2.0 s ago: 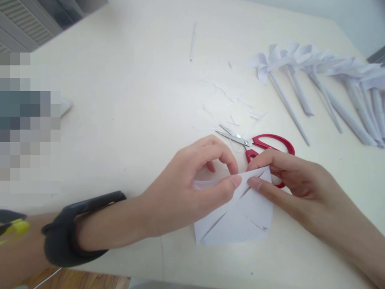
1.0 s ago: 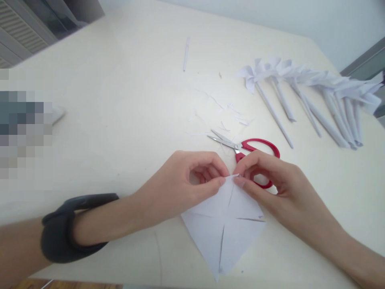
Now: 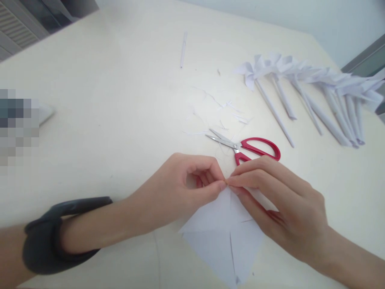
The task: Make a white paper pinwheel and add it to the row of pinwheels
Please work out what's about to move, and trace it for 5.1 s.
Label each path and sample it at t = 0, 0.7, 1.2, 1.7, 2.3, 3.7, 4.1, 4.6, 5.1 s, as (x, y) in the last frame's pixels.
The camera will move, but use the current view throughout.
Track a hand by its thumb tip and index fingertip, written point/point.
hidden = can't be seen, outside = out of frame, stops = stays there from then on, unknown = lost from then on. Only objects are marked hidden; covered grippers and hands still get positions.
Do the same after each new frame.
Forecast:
white paper square with diagonal slits: (226, 230) (230, 221) (228, 229) (221, 235) (220, 233) (223, 229) (221, 229) (228, 231) (228, 232)
left hand: (223, 186)/(223, 197) (228, 180)/(227, 188) (225, 189)/(224, 198) (223, 190)/(223, 200) (224, 189)/(225, 198) (220, 186)/(224, 191) (219, 183)/(226, 189) (224, 189)/(228, 194) (223, 189)/(227, 194)
right hand: (241, 187)/(233, 190) (252, 185)/(231, 178) (237, 182)/(235, 187) (235, 189)/(238, 194) (236, 187)/(236, 193) (238, 190)/(237, 193) (239, 189)/(237, 193) (242, 187)/(241, 193) (233, 189)/(237, 194)

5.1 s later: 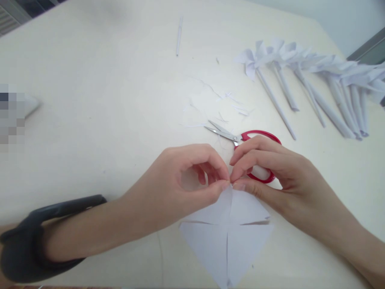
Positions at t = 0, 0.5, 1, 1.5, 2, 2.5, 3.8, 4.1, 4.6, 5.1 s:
white paper square with diagonal slits: (227, 227) (224, 229) (224, 228) (223, 226) (219, 228) (231, 227) (234, 231) (234, 234) (234, 239) (233, 241)
right hand: (233, 182)/(237, 187) (234, 186)/(236, 190) (235, 188)/(236, 189) (234, 189)/(237, 188) (231, 191)/(234, 188) (238, 187)/(240, 184) (241, 188)/(243, 189) (240, 189)/(244, 189) (239, 186)/(241, 186) (242, 186)/(241, 187)

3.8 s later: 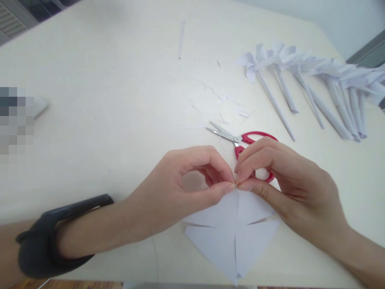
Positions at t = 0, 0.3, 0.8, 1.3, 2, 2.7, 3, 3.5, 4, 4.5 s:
white paper square with diagonal slits: (235, 227) (234, 230) (234, 235) (233, 237) (229, 239) (225, 233) (226, 234) (227, 241) (219, 245) (210, 235)
left hand: (228, 184)/(231, 190) (226, 183)/(230, 190) (228, 181)/(229, 187) (226, 181)/(226, 189) (226, 181)/(230, 190) (226, 184)/(233, 186) (224, 183)/(233, 190) (224, 179)/(231, 184) (224, 179)/(230, 185) (226, 183)/(229, 178)
right hand: (241, 187)/(244, 188) (241, 188)/(244, 188) (240, 185)/(241, 185) (242, 185)/(241, 186) (242, 186)/(243, 187) (243, 188)/(240, 186) (242, 187)/(240, 187) (241, 185)/(239, 183) (234, 184)/(235, 185) (239, 182)/(239, 182)

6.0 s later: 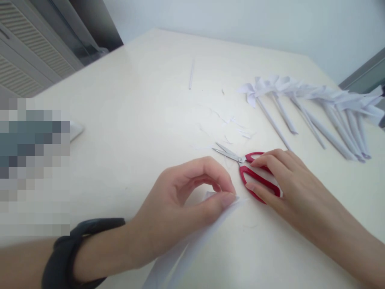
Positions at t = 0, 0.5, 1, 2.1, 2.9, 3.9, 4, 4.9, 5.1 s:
white paper square with diagonal slits: (186, 247) (192, 241) (205, 246) (199, 248) (196, 249) (190, 247) (191, 247) (184, 249) (184, 248)
red-handled scissors: (243, 161) (246, 160) (254, 188) (247, 204) (249, 204) (250, 206) (250, 206) (250, 205) (250, 203)
left hand: (231, 194)/(232, 200) (229, 194)/(229, 198) (232, 207)/(235, 207) (232, 209)/(236, 201) (232, 203)/(231, 203) (237, 216)/(235, 207) (236, 213)/(235, 206) (237, 210)/(233, 204) (233, 202)/(233, 202)
right hand: (254, 181)/(255, 169) (257, 180)/(261, 171) (245, 215)/(255, 189) (244, 219)/(250, 192) (256, 222)/(254, 196) (260, 221)/(257, 195) (260, 220)/(257, 195) (254, 212)/(257, 196) (252, 211)/(258, 197)

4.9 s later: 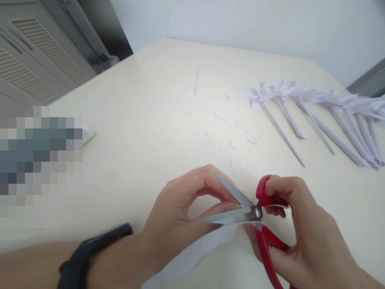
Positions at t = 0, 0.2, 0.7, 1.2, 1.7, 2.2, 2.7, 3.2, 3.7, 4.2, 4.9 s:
white paper square with diagonal slits: (192, 257) (192, 255) (191, 256) (191, 254) (192, 254) (191, 253) (191, 254) (192, 254) (193, 255) (206, 253) (188, 255)
red-handled scissors: (257, 213) (257, 211) (258, 213) (257, 211) (257, 210) (257, 209) (257, 211) (258, 211) (258, 210) (267, 193) (275, 174)
left hand: (245, 218)/(240, 212) (241, 209)/(240, 210) (242, 214)/(240, 212) (240, 206)/(239, 205) (241, 209)/(237, 209) (242, 210)/(238, 209) (241, 210)/(238, 208) (241, 209)/(240, 209) (241, 209)/(241, 207) (239, 209)/(243, 210) (236, 203)/(237, 203)
right hand: (261, 219)/(264, 204) (259, 219)/(265, 205) (263, 225)/(265, 202) (262, 221)/(264, 203) (261, 219)/(263, 199) (259, 219)/(265, 203) (261, 218)/(265, 202) (259, 216)/(266, 204) (260, 220)/(267, 205) (256, 212)/(270, 193) (256, 191)/(277, 191)

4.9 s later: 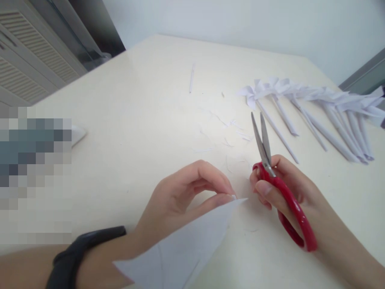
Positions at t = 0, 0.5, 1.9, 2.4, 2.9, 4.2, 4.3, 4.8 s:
white paper square with diagonal slits: (180, 253) (185, 238) (191, 261) (206, 234) (215, 233) (235, 254) (234, 254) (235, 251)
red-handled scissors: (268, 170) (269, 170) (251, 214) (271, 200) (276, 190) (272, 202) stops
left hand: (229, 200)/(230, 200) (232, 197)/(228, 193) (236, 216)/(236, 232) (226, 175)/(228, 185) (233, 189)/(228, 182) (241, 219)/(243, 211) (242, 219)/(243, 213) (241, 216)/(240, 211)
right hand: (250, 187)/(270, 187) (251, 183)/(269, 186) (237, 239)/(250, 213) (246, 222)/(258, 200) (247, 216)/(261, 194) (243, 213)/(254, 188) (242, 210)/(253, 189) (244, 215)/(254, 187)

